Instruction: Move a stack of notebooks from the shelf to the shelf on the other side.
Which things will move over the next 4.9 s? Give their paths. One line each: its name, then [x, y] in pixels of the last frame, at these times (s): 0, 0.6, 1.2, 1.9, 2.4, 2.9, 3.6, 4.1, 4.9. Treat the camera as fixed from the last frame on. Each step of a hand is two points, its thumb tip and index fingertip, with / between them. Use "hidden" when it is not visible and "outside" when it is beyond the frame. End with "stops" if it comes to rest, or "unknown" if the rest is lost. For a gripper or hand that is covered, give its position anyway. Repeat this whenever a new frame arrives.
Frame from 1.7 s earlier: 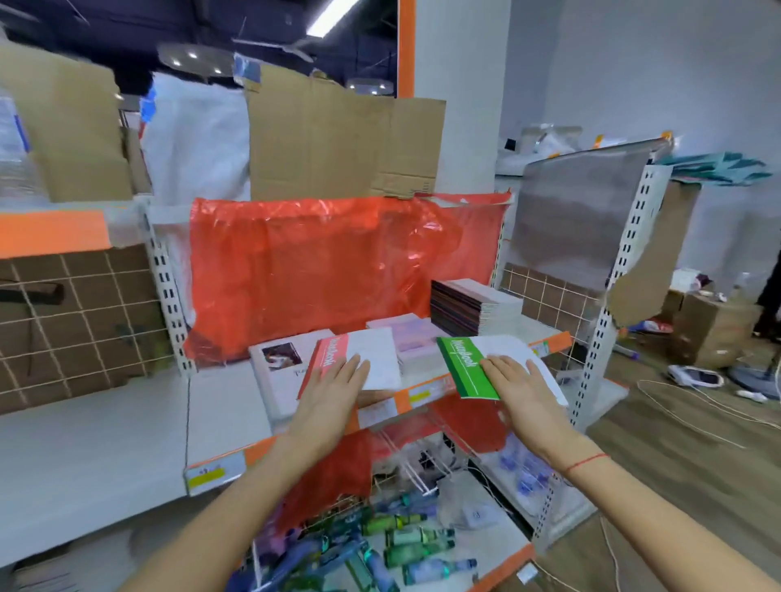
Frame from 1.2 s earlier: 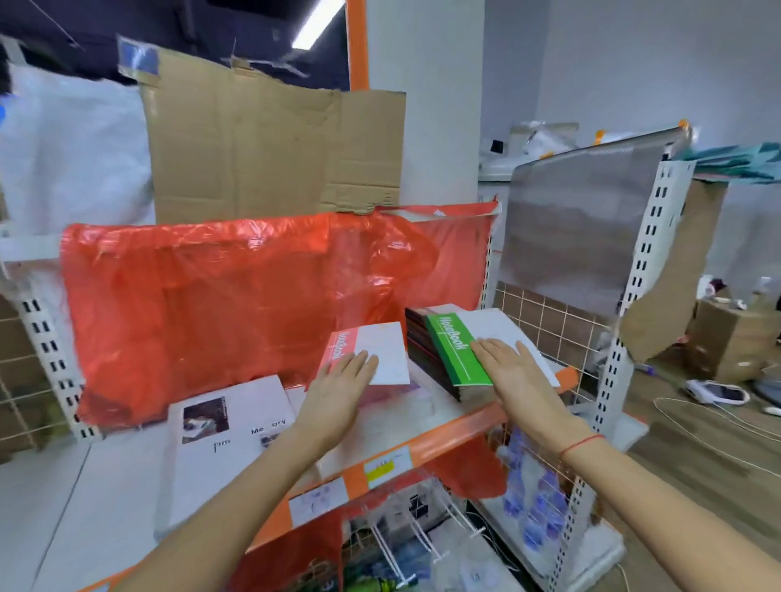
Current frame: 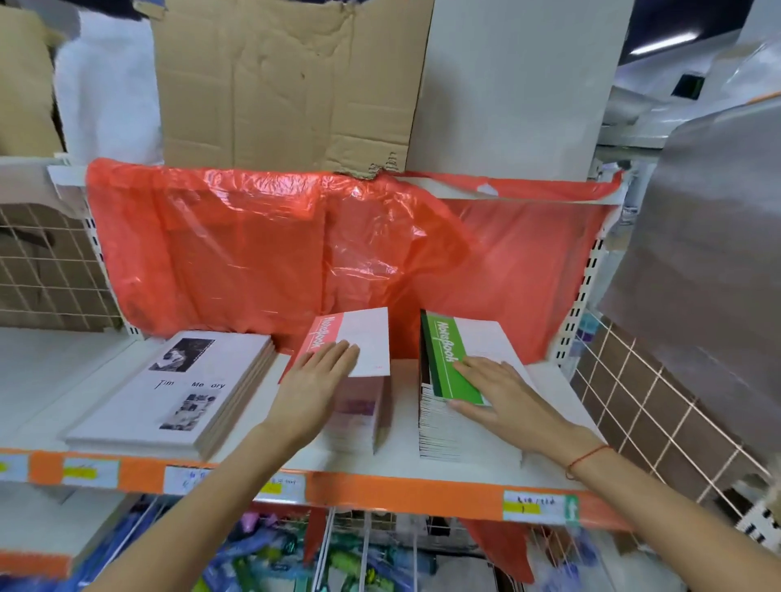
red and white notebook: [348, 343] [345, 345] [348, 345] [407, 324] [471, 358] stops
left hand: [313, 386]/[348, 353] [305, 408]/[343, 358] [306, 407]/[345, 358] [374, 358]/[405, 336] [490, 400]/[476, 370] [499, 395]/[482, 367] [495, 391]/[483, 366] [494, 392]/[482, 367] [486, 376]/[475, 352]
right hand: [453, 403]/[452, 359] [446, 391]/[443, 351] [444, 389]/[443, 351] [500, 344]/[503, 322] [553, 362]/[554, 347] [547, 379]/[551, 363] [555, 392]/[548, 371] [554, 395]/[548, 372] [558, 375]/[551, 369]

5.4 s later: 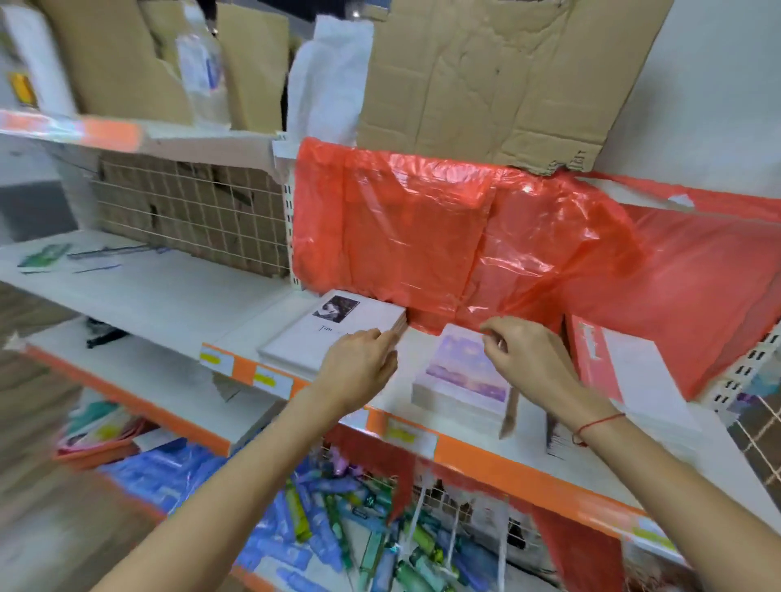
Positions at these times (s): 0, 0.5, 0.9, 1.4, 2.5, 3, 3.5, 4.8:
green and white notebook: [46, 256] [46, 256] [46, 256] [46, 256] [46, 245] [51, 248] [51, 246] [79, 248]
gray and white notebook: [107, 254] [107, 254] [107, 254] [107, 254] [102, 254] [120, 253] [133, 257] [162, 262]
left hand: [391, 357]/[384, 357] [38, 366]/[64, 354] [23, 329]/[40, 316] [30, 289]/[42, 269] [54, 267]/[63, 254] [57, 270]/[73, 247] [47, 265]/[72, 246] [54, 281]/[79, 258]
right hand: [490, 335]/[478, 328] [172, 340]/[174, 331] [124, 306]/[129, 302] [123, 273]/[135, 267] [72, 267]/[102, 251] [114, 263]/[120, 255] [125, 271]/[130, 266] [162, 293]/[157, 266]

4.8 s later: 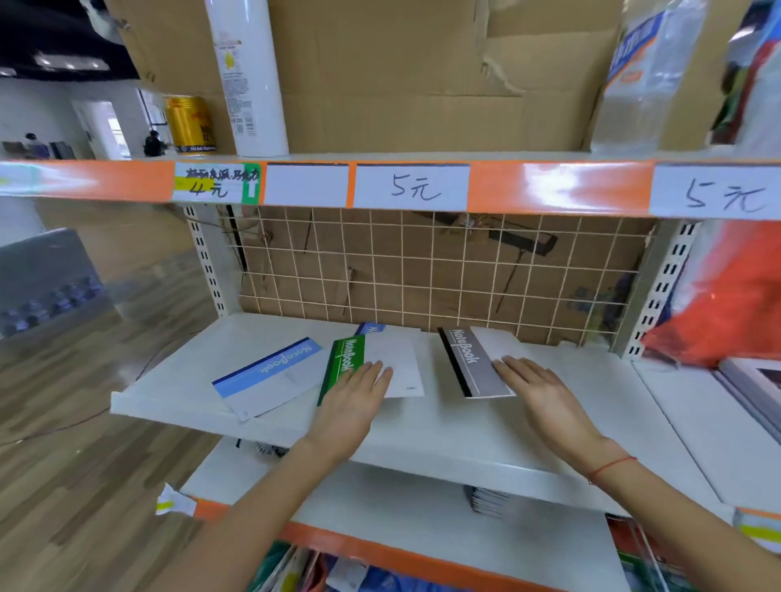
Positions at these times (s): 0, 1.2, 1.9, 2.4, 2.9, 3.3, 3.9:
green and white notebook: [372, 365] outside outside outside outside outside outside
gray and white notebook: [491, 361] outside outside outside outside outside outside
left hand: [344, 425]/[376, 381] outside outside outside outside outside outside

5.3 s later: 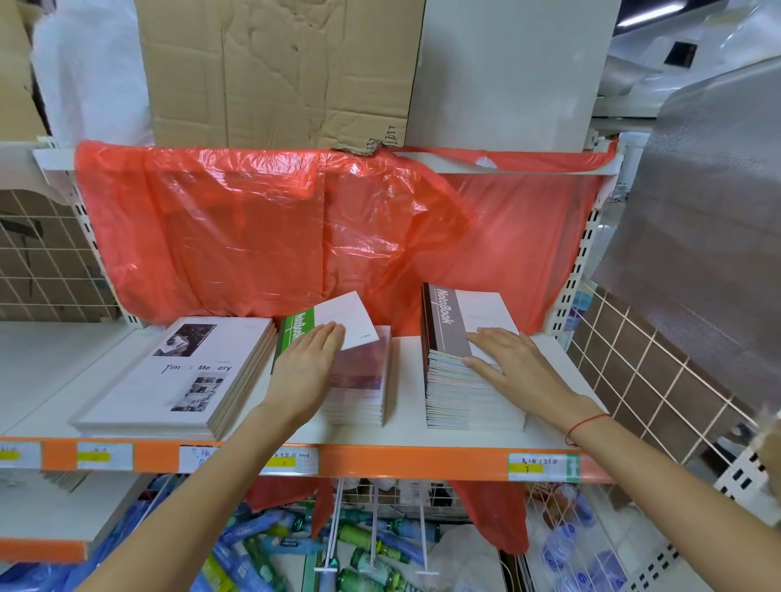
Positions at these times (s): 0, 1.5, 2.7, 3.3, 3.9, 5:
green and white notebook: [326, 328] [475, 325] [475, 324] [472, 322] [472, 322] hidden
left hand: [301, 384]/[329, 341] [507, 361]/[489, 337] [498, 357]/[494, 332] [489, 346]/[482, 327] [106, 423]/[105, 433] outside
right hand: [469, 356]/[464, 331] [557, 352]/[559, 333] [556, 361]/[556, 339] [548, 353]/[545, 337] [218, 379]/[218, 383] outside

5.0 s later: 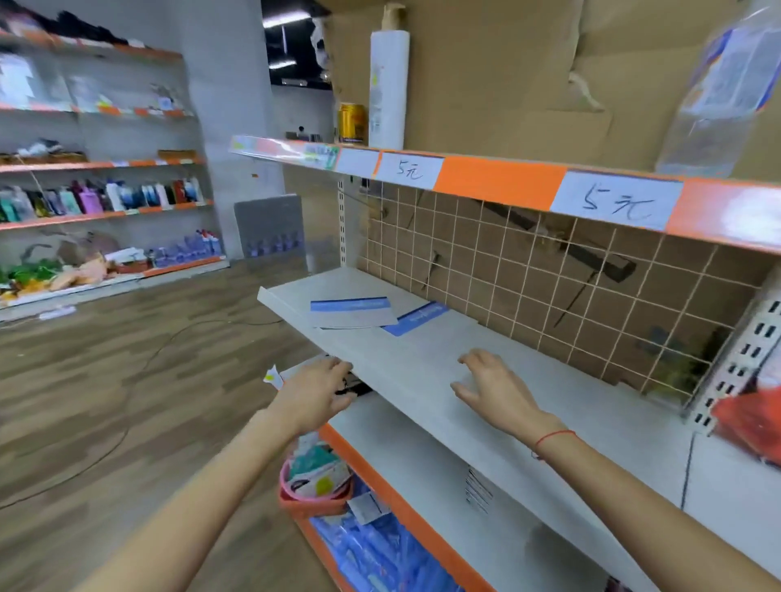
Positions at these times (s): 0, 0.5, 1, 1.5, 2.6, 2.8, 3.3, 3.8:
blue and white notebook: [351, 311] [354, 311] [355, 310] [370, 309] [375, 318] [376, 319] [389, 350] [400, 392]
blue and white notebook: [427, 323] [427, 323] [425, 322] [438, 335] [446, 333] [436, 342] [464, 367] [531, 469]
left hand: [355, 387]/[352, 360] [348, 329]/[351, 306] [334, 323]/[359, 310] [368, 318]/[372, 321] [363, 334]/[385, 321] [363, 334]/[381, 320] [356, 385]/[370, 367] [331, 428]/[395, 405]
right hand: [453, 379]/[460, 353] [395, 335]/[423, 314] [408, 333]/[419, 313] [444, 356]/[441, 351] [455, 378]/[424, 351] [447, 376]/[412, 330] [476, 420]/[459, 374] outside/[523, 475]

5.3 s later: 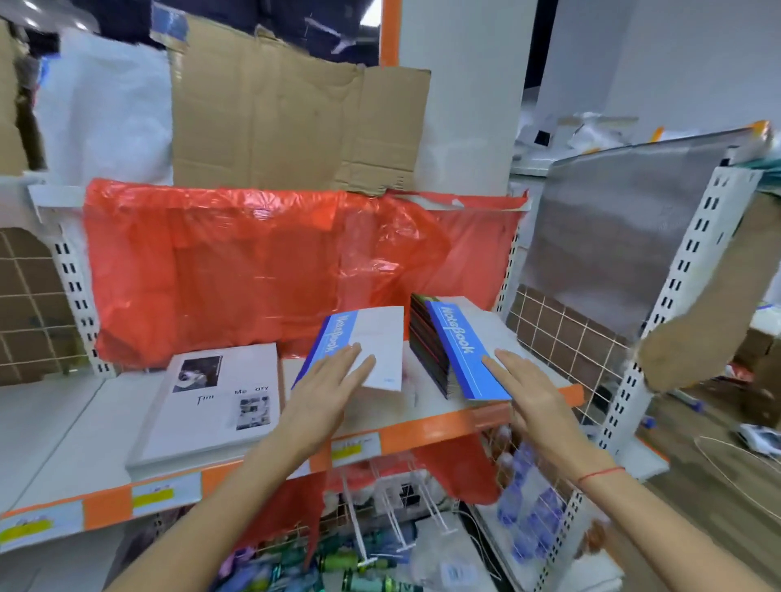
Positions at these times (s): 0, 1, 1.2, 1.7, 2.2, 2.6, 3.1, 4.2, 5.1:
blue and white notebook: [356, 348] [393, 329] [398, 322] [393, 322] [389, 326] [387, 328] [415, 308] [481, 316] [473, 316]
blue and white notebook: [482, 348] [484, 315] [485, 315] [479, 312] [473, 313] [476, 312] [470, 314] hidden hidden
left hand: [314, 404]/[364, 357] [371, 378]/[401, 331] [389, 353]/[401, 326] [375, 357]/[396, 324] [369, 375]/[394, 331] [366, 376]/[394, 332] [398, 341]/[417, 313] [490, 343]/[466, 338] [481, 339]/[461, 322]
right hand: [533, 403]/[487, 352] [493, 345]/[466, 327] [499, 337]/[464, 325] [490, 333]/[458, 324] [470, 339]/[456, 321] [483, 334]/[455, 324] [481, 324]/[472, 320] [511, 379]/[501, 379] [504, 381]/[506, 386]

